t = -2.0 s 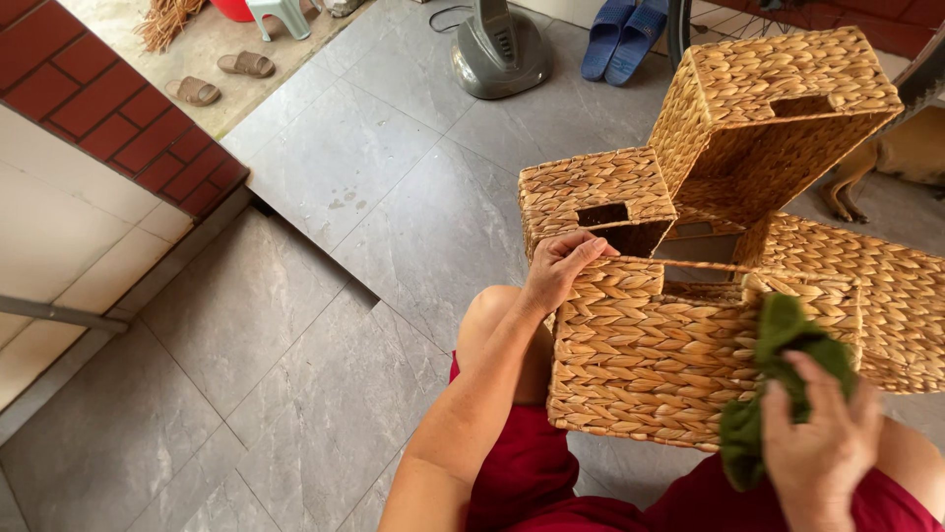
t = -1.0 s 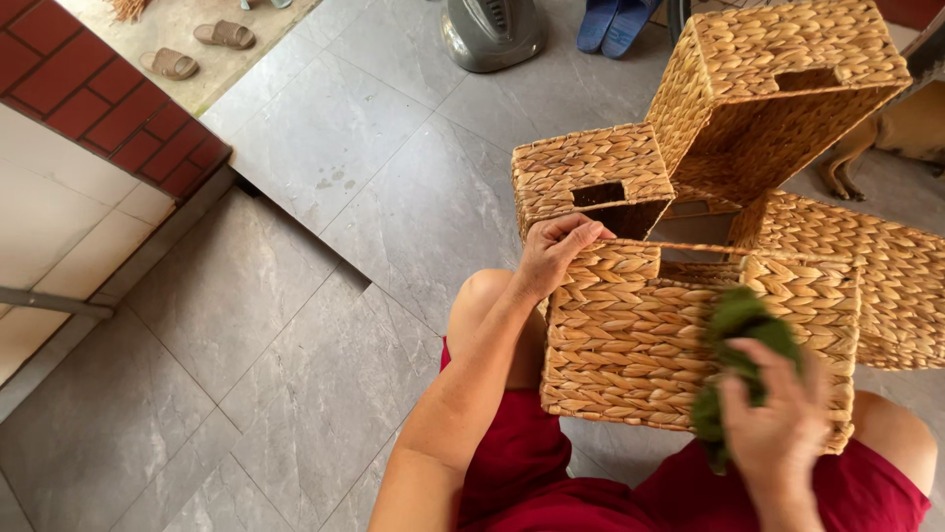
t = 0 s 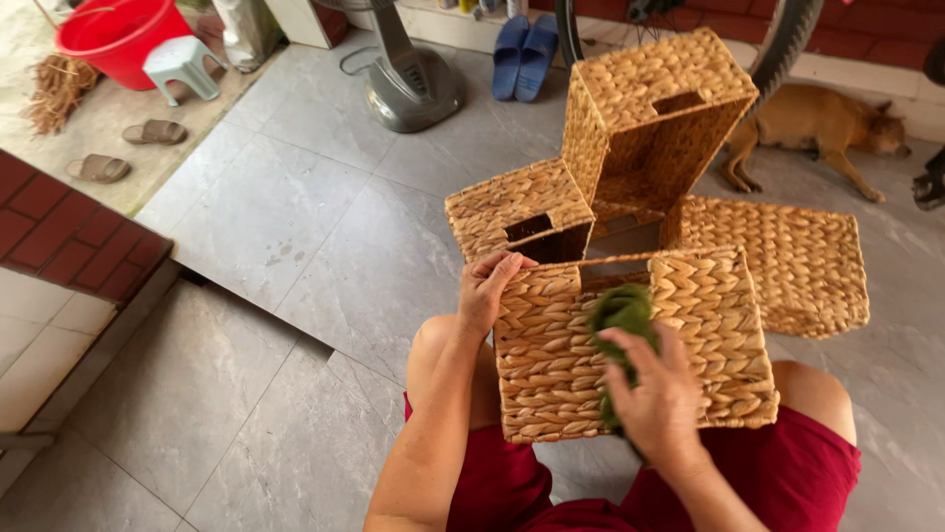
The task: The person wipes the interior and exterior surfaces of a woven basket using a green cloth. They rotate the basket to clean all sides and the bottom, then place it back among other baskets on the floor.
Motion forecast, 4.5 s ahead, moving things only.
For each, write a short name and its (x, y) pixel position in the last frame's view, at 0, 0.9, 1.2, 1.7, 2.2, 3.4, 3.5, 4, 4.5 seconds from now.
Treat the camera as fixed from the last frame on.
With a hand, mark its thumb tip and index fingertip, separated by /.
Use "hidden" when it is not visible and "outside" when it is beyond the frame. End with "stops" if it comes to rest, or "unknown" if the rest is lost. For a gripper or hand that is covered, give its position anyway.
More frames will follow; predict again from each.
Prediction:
large rectangular woven basket: (632, 346) (636, 344) (637, 338) (635, 341) (637, 341) (638, 344) (637, 342) (631, 337) (627, 367)
green cloth: (623, 340) (648, 326) (502, 328) (731, 322) (507, 323) (596, 376) (675, 378) (708, 356) (777, 409)
left hand: (516, 257)/(531, 265) (520, 257)/(537, 266) (514, 252)/(529, 262) (525, 253)/(542, 260) (518, 253)/(535, 262) (513, 260)/(533, 268) (518, 258)/(536, 266) (610, 265)/(593, 271) (736, 276)/(707, 290)
right hand: (612, 356)/(611, 330) (635, 345)/(635, 316) (496, 371)/(482, 336) (727, 323)/(741, 303) (513, 371)/(494, 330) (617, 428)/(595, 381) (691, 406)/(674, 358) (720, 379)/(717, 358) (819, 414)/(809, 394)

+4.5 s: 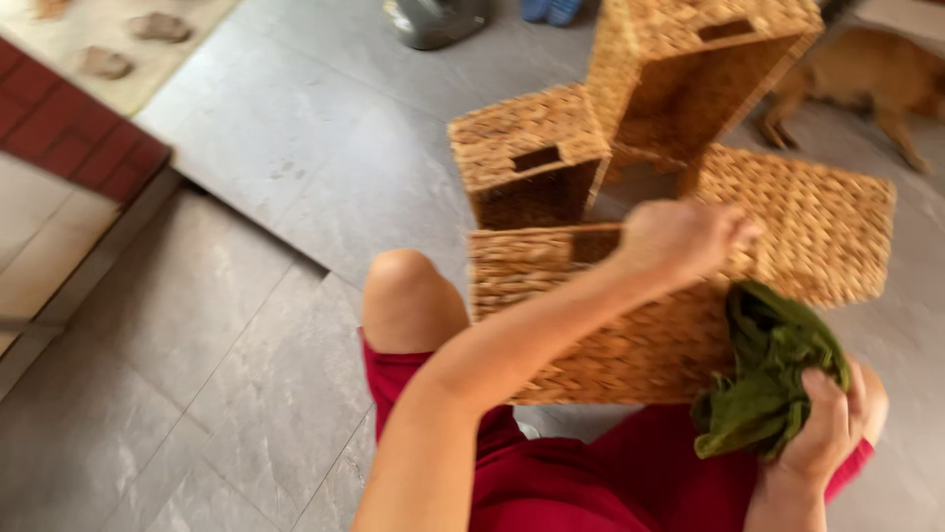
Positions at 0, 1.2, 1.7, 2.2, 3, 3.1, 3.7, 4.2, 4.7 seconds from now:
large rectangular woven basket: (620, 313) (633, 285) (555, 251) (561, 246) (579, 252) (584, 249) (619, 229) (553, 267) (562, 251)
green cloth: (768, 369) (934, 339) hidden hidden (660, 358) (643, 364) (864, 329) (824, 391) (739, 243)
left hand: (754, 228)/(720, 242) (459, 172)/(443, 207) (315, 196)/(330, 216) (301, 216)/(331, 219) (332, 185)/(354, 205) (344, 176)/(359, 204) (380, 105)/(381, 155) (312, 119)/(324, 167) (373, 114)/(361, 146)
right hand: (812, 379)/(806, 357) outside (722, 236)/(723, 228) (671, 224)/(672, 222) (630, 273)/(626, 273) (634, 283)/(629, 284) (930, 257)/(907, 248) (884, 336)/(870, 322) (834, 236)/(836, 211)

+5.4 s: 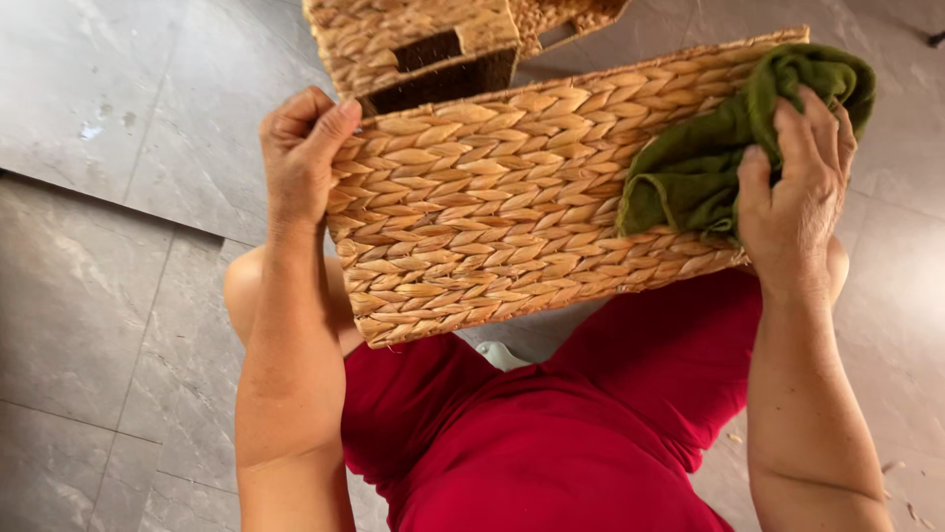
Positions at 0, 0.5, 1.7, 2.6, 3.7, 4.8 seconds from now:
large rectangular woven basket: (569, 199) (587, 210) (577, 214) (574, 219) (579, 221) (581, 229)
green cloth: (746, 145) (412, 202) (554, 258) (509, 206) (728, 159) (776, 219)
left hand: (348, 104)/(332, 143) (357, 107)/(335, 142) (353, 112)/(344, 153) (267, 121)/(353, 153) (272, 97)/(364, 117) (308, 102)/(355, 124)
right hand: (751, 150)/(764, 113) (386, 275)/(346, 229) (543, 321)/(518, 283) (498, 266)/(469, 216) (674, 184)/(711, 137) (715, 257)/(743, 225)

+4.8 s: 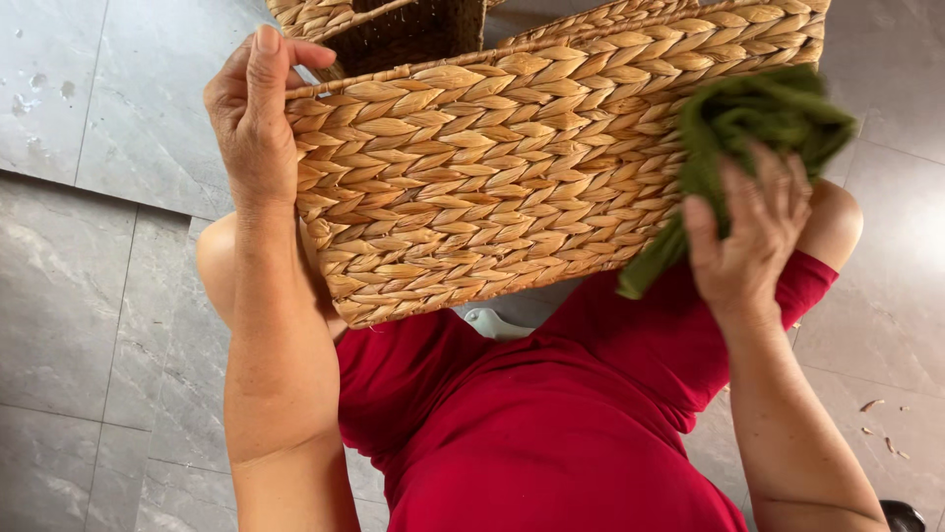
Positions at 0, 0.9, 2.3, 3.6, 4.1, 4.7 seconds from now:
large rectangular woven basket: (554, 166) (553, 155) (556, 155) (553, 155) (558, 161) (563, 144)
green cloth: (746, 148) (729, 77) (595, 146) (377, 211) (748, 124) (427, 142)
left hand: (262, 38)/(315, 64) (276, 42)/(315, 68) (265, 31)/(320, 59) (246, 35)/(295, 64) (268, 34)/(316, 60) (288, 49)/(309, 60)
right hand: (688, 190)/(714, 156) (715, 104)/(731, 35) (560, 234)/(549, 190) (353, 316)/(316, 270) (712, 127)/(748, 80) (416, 224)/(394, 158)

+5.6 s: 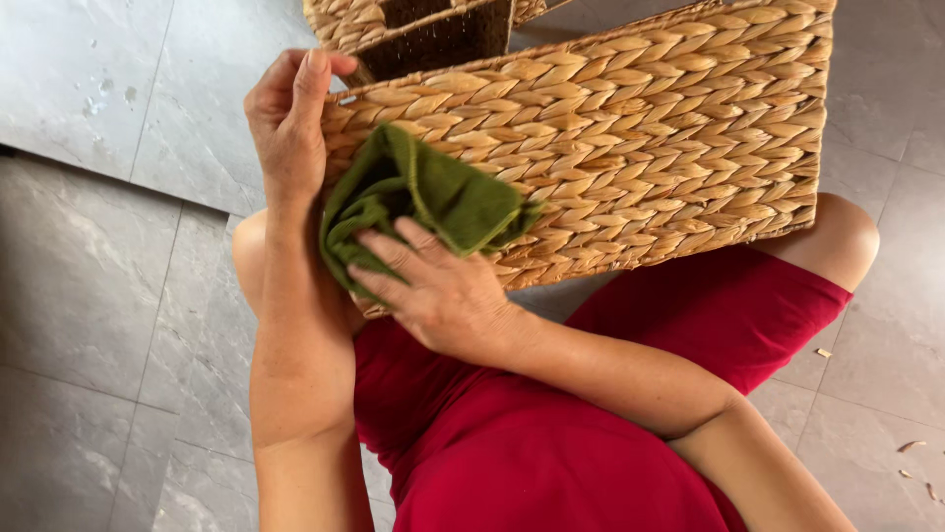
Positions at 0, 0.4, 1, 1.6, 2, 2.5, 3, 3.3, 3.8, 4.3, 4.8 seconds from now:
large rectangular woven basket: (579, 160) (572, 161) (570, 156) (572, 159) (583, 152) (578, 167) (578, 173) (571, 183) (577, 168) (561, 163) (564, 158)
green cloth: (413, 207) (686, 151) (427, 184) (742, 69) (430, 108) (740, 78) (385, 239) (688, 185) (462, 198) (746, 79) (815, 154)
left hand: (314, 53)/(345, 70) (326, 58)/(351, 75) (312, 57)/(339, 78) (268, 52)/(346, 69) (313, 59)/(351, 72) (356, 60)/(361, 57) (332, 66)/(339, 65) (340, 67)/(345, 73) (324, 63)/(329, 62) (324, 76)/(327, 73) (559, 59)/(545, 43)
right hand: (392, 298)/(359, 263) (630, 213)/(645, 160) (420, 274)/(380, 233) (633, 114)/(631, 74) (434, 202)/(390, 147) (667, 174)/(648, 124) (412, 349)/(365, 310) (714, 222)/(698, 188) (413, 283)/(386, 258) (757, 107)/(771, 66) (844, 87)/(820, 78)

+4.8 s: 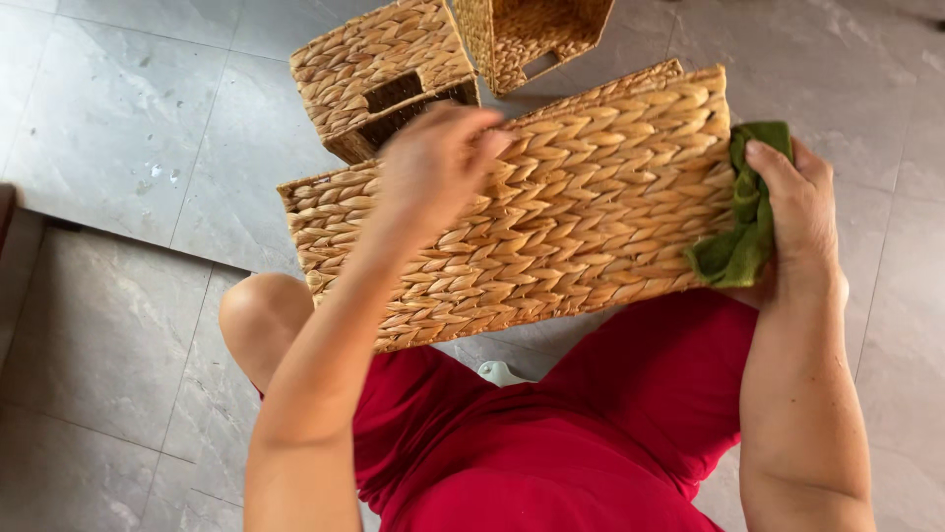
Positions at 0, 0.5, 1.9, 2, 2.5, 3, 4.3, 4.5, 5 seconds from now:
large rectangular woven basket: (517, 222) (508, 220) (515, 201) (520, 199) (531, 211) (522, 215) (521, 208) (513, 201) (528, 202)
green cloth: (746, 207) (743, 233) (690, 240) (698, 236) (597, 195) (601, 183) (571, 177) (447, 230) (614, 159)
left hand: (498, 142)/(490, 129) (691, 93)/(655, 111) (334, 139)/(351, 181) (341, 130)/(361, 170) (381, 149)/(397, 178) (373, 171)/(371, 204) (375, 162)/(401, 173) (372, 186)/(378, 180) (384, 157)/(414, 166)
right hand: (756, 148)/(740, 141) (725, 169)/(731, 160) (663, 216)/(669, 193) (675, 219)/(681, 192) (586, 247)/(603, 172) (588, 210)/(587, 181) (519, 215)/(499, 206) (400, 315)/(387, 288) (569, 176)/(577, 146)

